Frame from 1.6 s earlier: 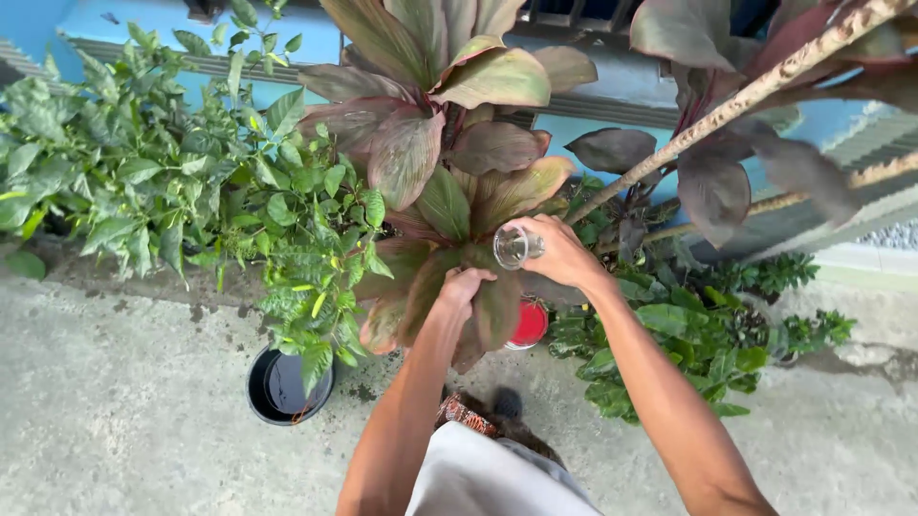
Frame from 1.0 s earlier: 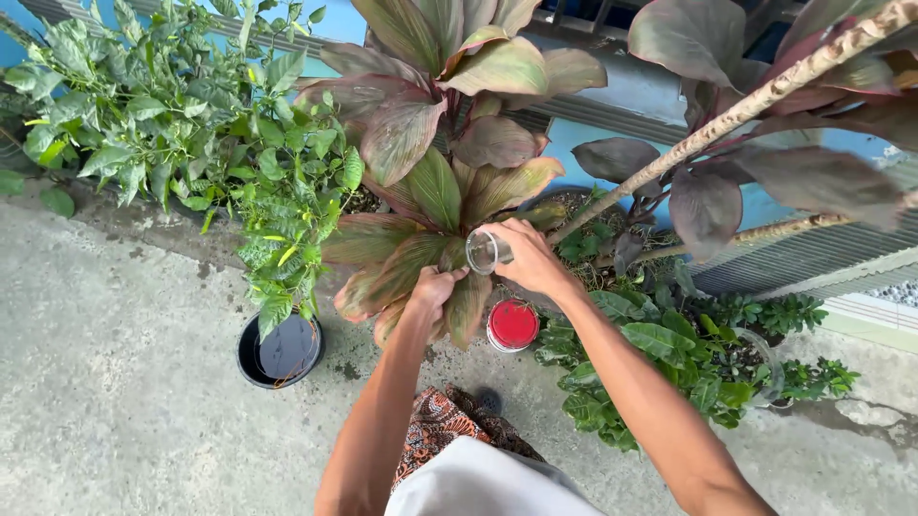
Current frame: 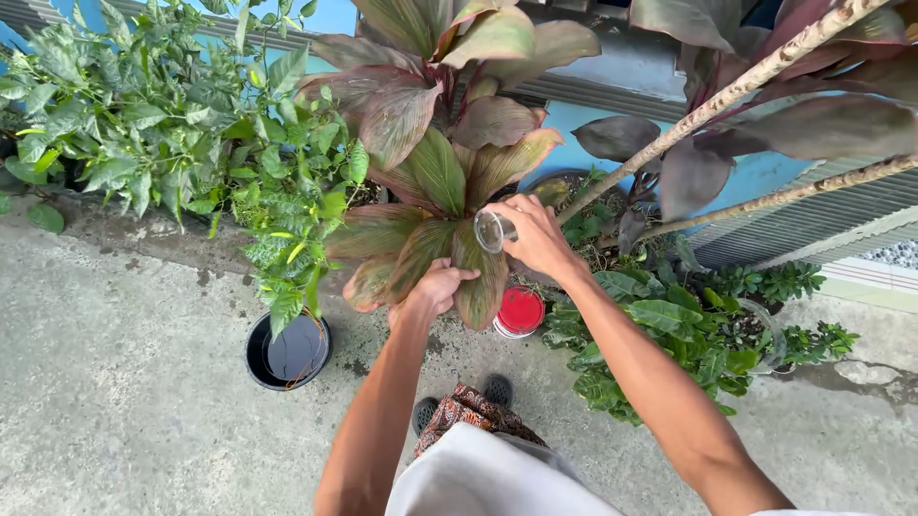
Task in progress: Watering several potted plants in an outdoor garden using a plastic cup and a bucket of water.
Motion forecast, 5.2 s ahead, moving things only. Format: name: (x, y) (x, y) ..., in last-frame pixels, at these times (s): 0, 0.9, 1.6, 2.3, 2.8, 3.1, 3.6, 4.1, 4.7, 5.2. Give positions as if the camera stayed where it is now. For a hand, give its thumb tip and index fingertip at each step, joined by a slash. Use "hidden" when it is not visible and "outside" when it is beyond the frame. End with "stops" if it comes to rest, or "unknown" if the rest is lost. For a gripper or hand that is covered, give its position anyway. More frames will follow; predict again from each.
clear plastic cup: (495, 231) (501, 242) (495, 234) (487, 234) (482, 232) (458, 245) (457, 238) (458, 237) (466, 230) (454, 242)
left hand: (480, 272)/(476, 259) (483, 266)/(485, 256) (475, 273)/(477, 253) (470, 259)/(472, 248) (421, 260)/(397, 239) (439, 269)/(430, 260) (436, 263)/(439, 258) (433, 250)/(440, 255) (439, 251)/(437, 253) (443, 248)/(446, 241)
right hand: (503, 246)/(485, 211) (512, 255)/(491, 220) (505, 248)/(484, 213) (496, 248)/(479, 213) (488, 247)/(477, 209) (467, 257)/(446, 224) (474, 247)/(448, 218) (473, 246)/(449, 217) (479, 239)/(456, 212) (468, 247)/(444, 221)

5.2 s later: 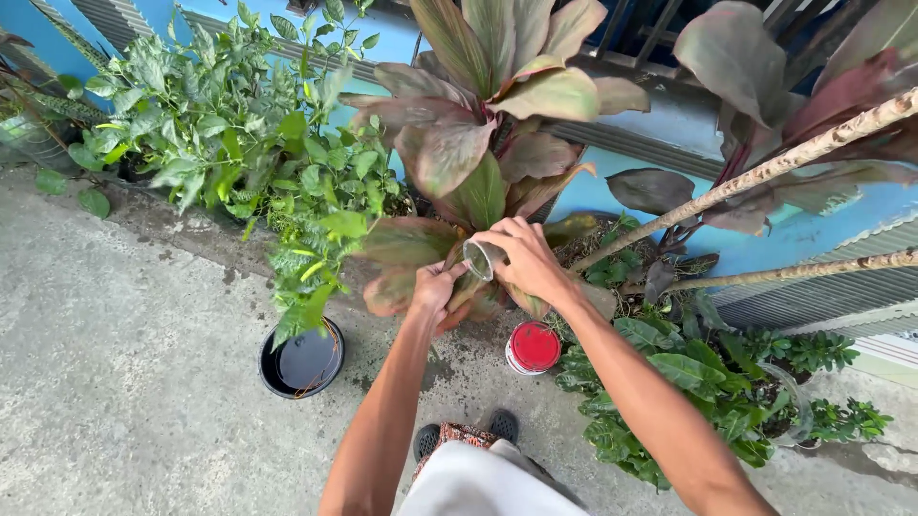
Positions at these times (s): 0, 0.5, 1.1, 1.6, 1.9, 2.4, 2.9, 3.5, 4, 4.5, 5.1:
clear plastic cup: (483, 258) (462, 274) (379, 373) (299, 473) (275, 496) (250, 471) (247, 402) (298, 343) (307, 337) stops
left hand: (469, 264)/(473, 258) (442, 265)/(448, 271) (353, 351)/(378, 347) (279, 467)/(308, 453) (260, 481)/(281, 471) (236, 467)/(246, 459) (232, 400)/(236, 393) (290, 350)/(285, 337) (304, 345)/(304, 340) (312, 344)/(310, 337) (315, 352)/(295, 333)
right hand: (496, 264)/(476, 237) (474, 286)/(453, 255) (379, 416)/(373, 355) outside/(289, 465) outside/(256, 494) (249, 502)/(249, 453) (248, 418)/(252, 386) (303, 341)/(296, 331) (309, 346)/(303, 325) (311, 344)/(304, 322) (313, 338)/(313, 325)

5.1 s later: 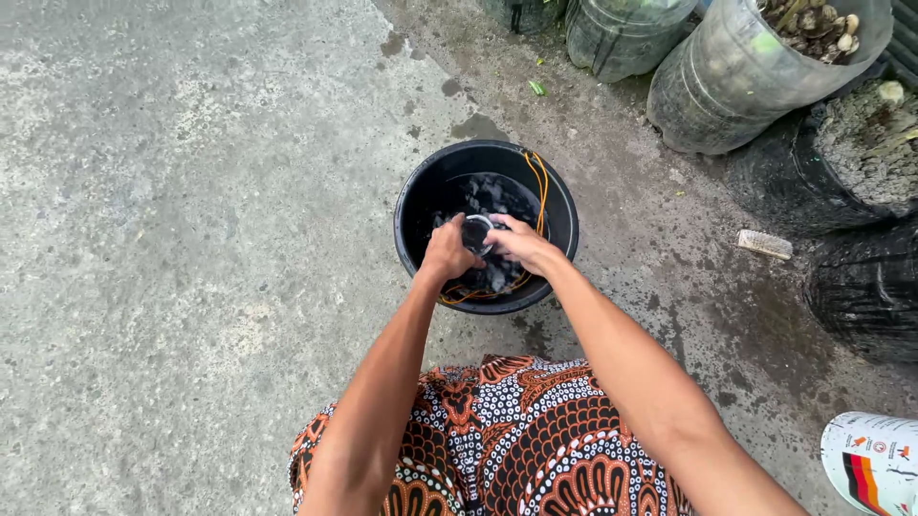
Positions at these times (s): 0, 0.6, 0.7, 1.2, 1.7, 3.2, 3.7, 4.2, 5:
clear plastic cup: (478, 234) (484, 234) (493, 237) (733, 319) hidden hidden hidden hidden hidden
left hand: (483, 266)/(461, 215) (500, 266)/(472, 201) (517, 279)/(479, 204) (824, 468)/(798, 48) unknown
right hand: (485, 241)/(485, 219) (510, 225)/(495, 244) (522, 228)/(503, 237) (757, 368)/(642, 284) unknown

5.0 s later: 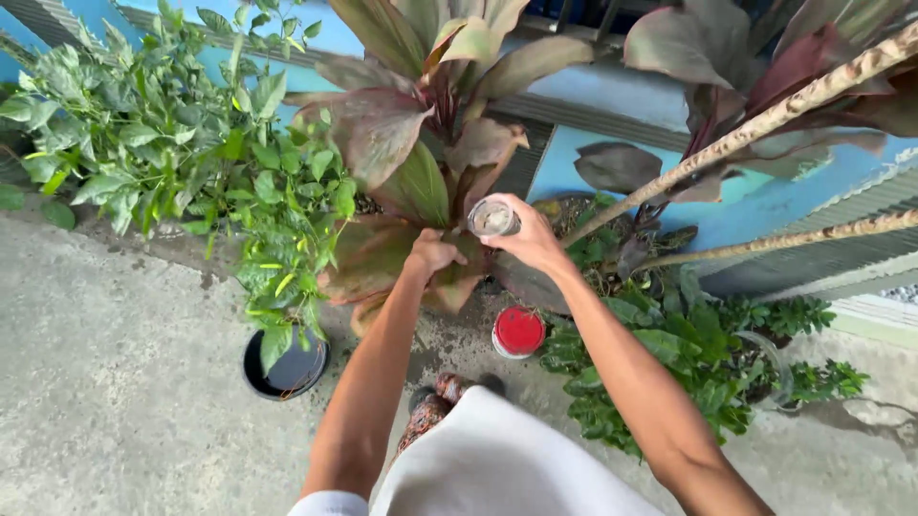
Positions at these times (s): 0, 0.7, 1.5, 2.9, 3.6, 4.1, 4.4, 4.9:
clear plastic cup: (493, 219) (486, 215) (486, 215) (479, 223) (465, 236) (458, 242) (449, 243) (446, 249)
left hand: (463, 259)/(446, 244) (462, 232)/(452, 219) (457, 245)/(442, 224) (434, 248)/(427, 240) (417, 259)/(403, 257) (420, 259)/(413, 252) (430, 260)/(426, 258) (430, 267)/(419, 262)
right hand: (484, 244)/(486, 201) (481, 239)/(480, 197) (478, 236)/(482, 194) (472, 245)/(477, 203) (463, 258)/(463, 216) (460, 264)/(452, 223) (452, 266)/(443, 226) (450, 270)/(439, 234)

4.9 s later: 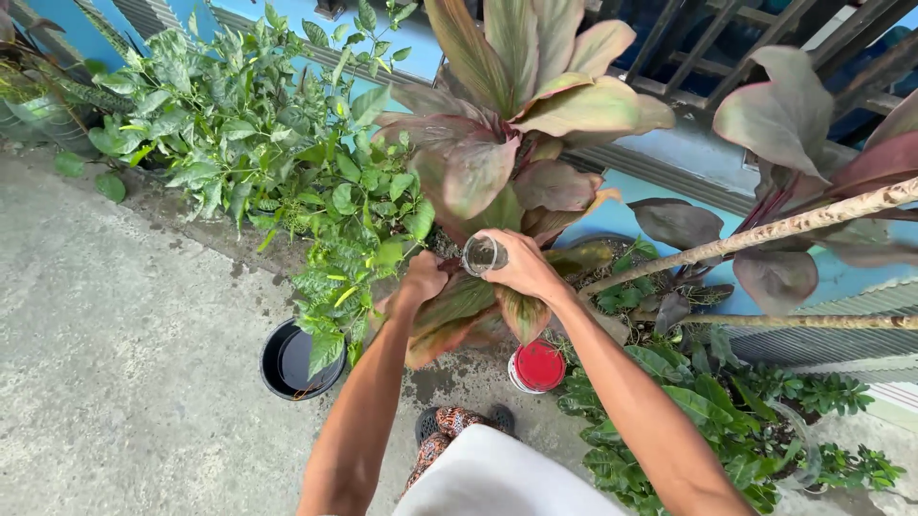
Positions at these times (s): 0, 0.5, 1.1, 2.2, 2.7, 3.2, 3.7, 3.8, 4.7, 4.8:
clear plastic cup: (483, 255) (473, 259) (469, 274) (479, 260) (476, 256) (474, 253) (517, 237) (519, 234) (545, 220) (543, 219)
left hand: (457, 274)/(446, 269) (431, 285)/(433, 275) (440, 292)/(440, 276) (453, 268)/(457, 256) (445, 276)/(452, 261) (444, 270)/(453, 255) (435, 250)/(424, 242) (451, 249)/(436, 244) (501, 220)/(492, 209) (502, 223)/(483, 208)
right hand: (485, 275)/(477, 240) (476, 281)/(467, 242) (475, 294)/(461, 256) (482, 280)/(473, 242) (480, 277)/(469, 239) (478, 272)/(466, 233) (518, 256)/(518, 216) (519, 254)/(521, 213) (538, 240)/(547, 198) (538, 239)/(546, 196)

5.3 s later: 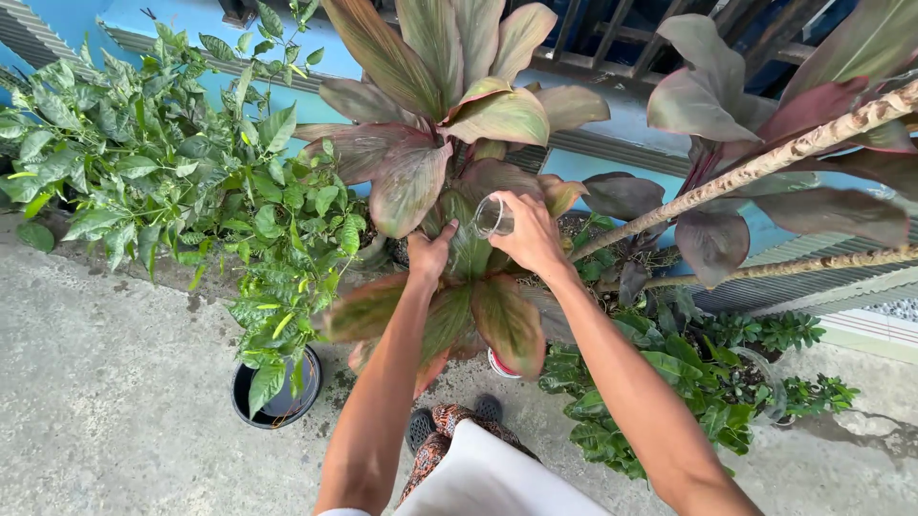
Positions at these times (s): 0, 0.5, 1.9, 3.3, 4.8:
clear plastic cup: (493, 218) (500, 225) (516, 238) (502, 239) (522, 236)
left hand: (455, 223)/(446, 221) (445, 237)/(433, 238) (464, 292)/(451, 259) (455, 280)/(439, 255) (449, 273)/(460, 229)
right hand: (492, 239)/(493, 196) (497, 245)/(502, 205) (513, 261)/(521, 222) (503, 263)/(511, 218) (516, 260)/(521, 219)

